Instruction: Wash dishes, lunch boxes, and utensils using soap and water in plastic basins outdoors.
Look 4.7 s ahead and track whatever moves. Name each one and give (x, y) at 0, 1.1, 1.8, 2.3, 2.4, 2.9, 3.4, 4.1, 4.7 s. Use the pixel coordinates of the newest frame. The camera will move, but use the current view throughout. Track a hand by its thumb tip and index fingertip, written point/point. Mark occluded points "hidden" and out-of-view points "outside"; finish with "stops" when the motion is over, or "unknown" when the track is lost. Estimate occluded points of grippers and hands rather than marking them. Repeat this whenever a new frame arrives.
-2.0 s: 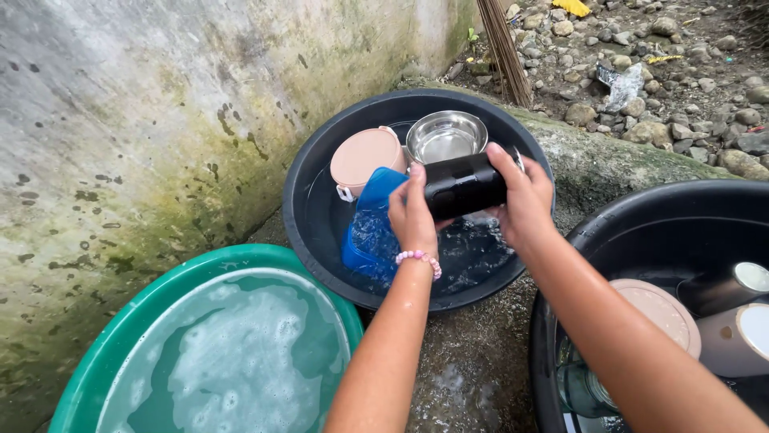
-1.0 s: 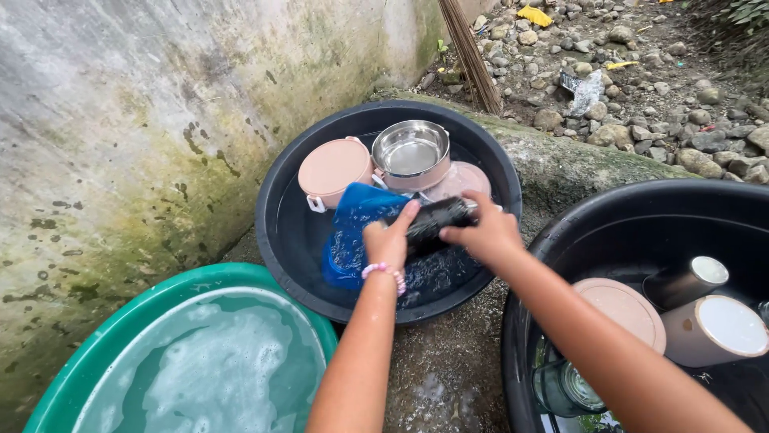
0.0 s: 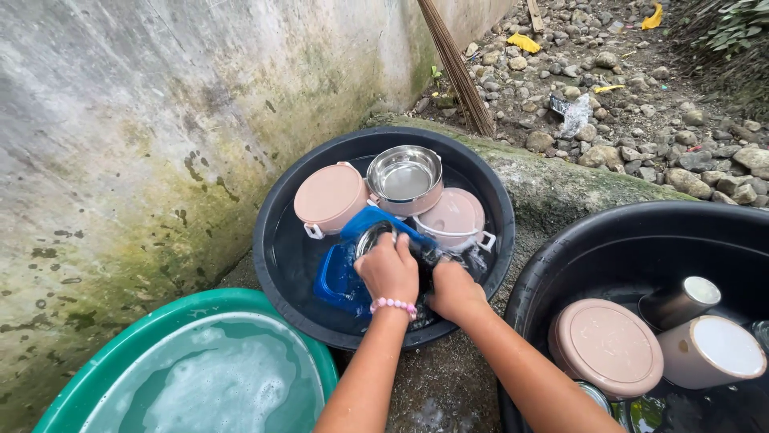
black coffee tumbler: (413, 255) (461, 219) outside outside stops
white mug: (711, 351) (711, 351) (711, 351) (711, 351) (706, 343) (704, 357) (710, 363) stops
clear drinking glass: (762, 337) (762, 337) (762, 337) (762, 337) (762, 337) (762, 337) (762, 337) outside outside
left hand: (403, 235)/(398, 245) (393, 198)/(440, 210) (393, 258)/(386, 266) (364, 270)/(355, 272) (366, 272)/(358, 274) (372, 275)/(362, 278) (381, 270)/(371, 271) (391, 268)/(380, 267) (398, 269)/(388, 264)
right hand: (432, 297)/(440, 270) (480, 205)/(507, 187) (754, 418)/(695, 354) (695, 407)/(693, 387) (676, 364)/(705, 331) (713, 393)/(691, 321) (689, 362)/(745, 346) (763, 338)/outside (667, 316)/(693, 255)

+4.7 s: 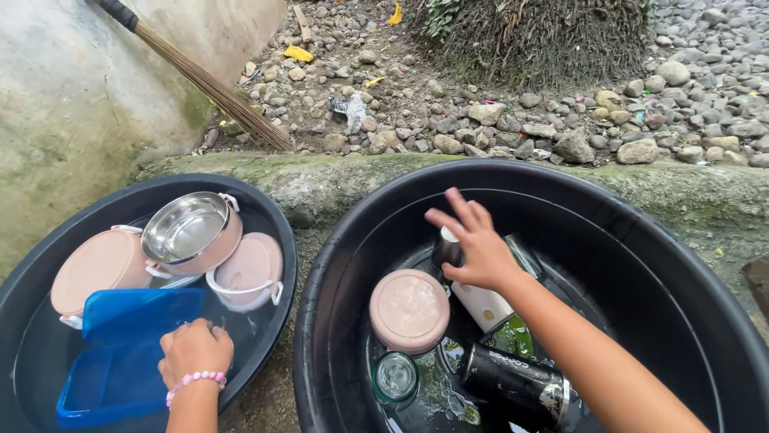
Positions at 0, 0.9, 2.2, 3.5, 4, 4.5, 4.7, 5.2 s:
blue hinged lunch box: (126, 351) (126, 351) (144, 337) (168, 327) (151, 318) (27, 274) (63, 293) (123, 328)
left hand: (219, 331)/(209, 329) (220, 331)/(210, 333) (213, 366)/(199, 346) (179, 351)/(139, 317) (132, 344)/(105, 305) (84, 286)/(67, 248) (94, 315)/(81, 271) (141, 366)/(95, 327)
right hand: (445, 264)/(439, 211) (454, 238)/(475, 217) (238, 343)/(224, 308) (240, 315)/(231, 276) (251, 303)/(235, 260) (218, 303)/(209, 242) (207, 301)/(211, 240) (199, 337)/(188, 287)

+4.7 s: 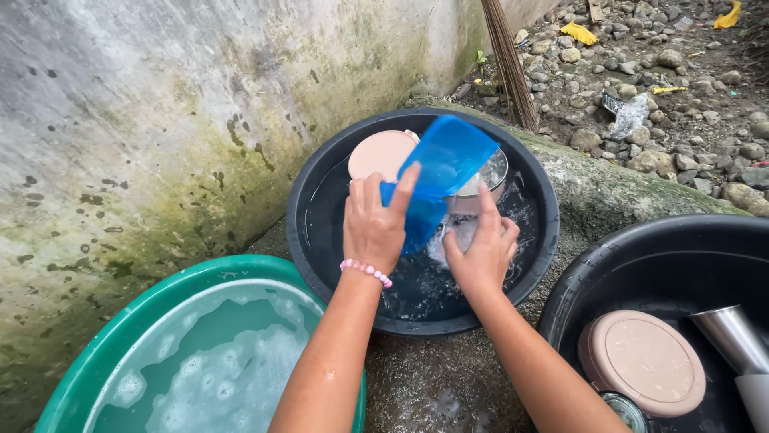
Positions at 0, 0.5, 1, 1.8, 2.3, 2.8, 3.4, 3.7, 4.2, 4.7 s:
blue hinged lunch box: (435, 180) (397, 223) (402, 246) (415, 214) (422, 162) (473, 156) (721, 432) outside stops
pink steel-lined lunch bowl: (483, 180) (483, 180) (483, 180) (483, 180) (483, 180) (483, 180) (483, 180) (483, 180) (483, 180) (450, 209)
left hand: (391, 201)/(414, 164) (367, 254)/(354, 205) (369, 272)/(359, 231) (373, 236)/(369, 187) (367, 194)/(399, 149) (418, 185)/(474, 142) (717, 391)/(683, 362) (637, 299)/(644, 287) (477, 216)/(489, 182) (442, 246)/(442, 239)
right hand: (449, 236)/(487, 187) (423, 260)/(434, 214) (429, 272)/(437, 243) (446, 277)/(462, 211) (444, 267)/(470, 197) (450, 281)/(459, 235) (449, 290)/(458, 297) (446, 292)/(458, 293) (444, 289)/(466, 279) (468, 257)/(473, 242)

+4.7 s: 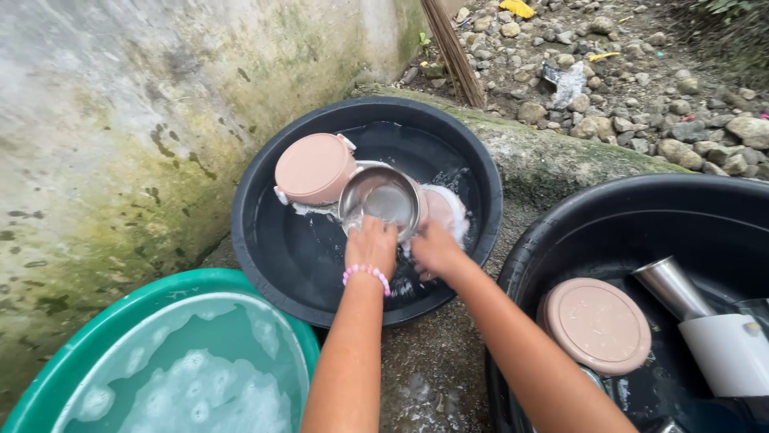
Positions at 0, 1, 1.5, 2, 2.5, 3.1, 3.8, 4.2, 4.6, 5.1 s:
pink steel-lined lunch bowl: (382, 204) (381, 231) (376, 235) (373, 258) (380, 167) (671, 232) (735, 310) (720, 313) stops
pink round lid with white handle: (443, 213) (443, 213) (443, 213) (443, 213) (443, 213) (443, 213) (443, 213) (443, 213) (443, 213) (424, 188)
left hand: (387, 240)/(388, 233) (404, 283)/(405, 225) (356, 238)/(350, 217) (350, 262)/(344, 273) (387, 217)/(386, 198) (548, 233)/(546, 198) (624, 299)/(659, 256) (492, 239)/(482, 190) (347, 268)/(328, 223) (371, 254)/(356, 227)
right hand: (414, 248)/(419, 231) (418, 226)/(426, 231) (410, 236)/(400, 195) (410, 264)/(406, 239) (403, 204)/(404, 143) (668, 293)/(698, 251) (671, 318)/(724, 263) (551, 246)/(580, 202) (424, 272)/(422, 209) (431, 225)/(420, 186)

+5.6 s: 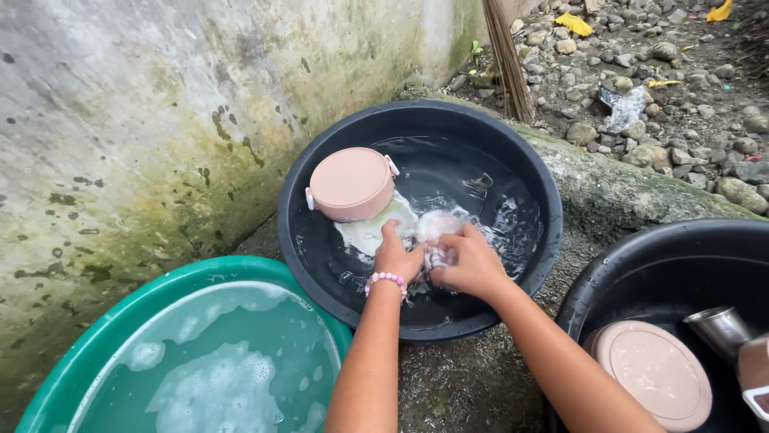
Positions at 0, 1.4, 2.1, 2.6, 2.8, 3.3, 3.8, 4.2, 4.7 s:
pink round lid with white handle: (442, 236) (430, 263) (389, 246) (420, 232) (424, 239) (437, 260) (430, 259) (431, 263) (439, 264)
left hand: (422, 240)/(396, 226) (414, 262)/(384, 249) (412, 272)/(401, 261) (392, 260)/(398, 237) (391, 238)/(395, 230) (419, 249)/(407, 241) (413, 248)/(398, 237) (409, 234)/(402, 241) (417, 231)/(412, 238)
right hand: (441, 274)/(445, 249) (454, 257)/(467, 260) (439, 246)/(433, 259) (446, 230)/(437, 238) (444, 248)/(441, 238) (454, 242)/(447, 228) (446, 246)/(443, 230) (454, 246)/(439, 226) (469, 205)/(436, 224)

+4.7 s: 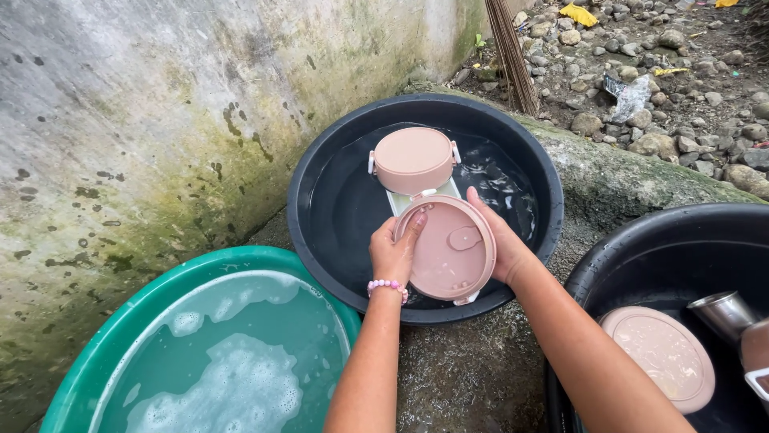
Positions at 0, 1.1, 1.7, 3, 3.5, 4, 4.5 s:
pink round lid with white handle: (445, 248) (438, 250) (433, 233) (438, 204) (492, 208) (677, 274) (663, 332)
left hand: (423, 216)/(418, 224) (413, 247)/(394, 248) (404, 217)/(391, 219) (403, 207)/(396, 191) (489, 200)/(476, 189) (477, 229)/(452, 220) (437, 243)/(434, 209)
right hand: (474, 190)/(441, 211) (457, 247)/(451, 234) (469, 227)/(465, 206) (482, 219)/(480, 191) (571, 245)/(583, 222) (731, 293)/(751, 283) (573, 267)/(598, 255)

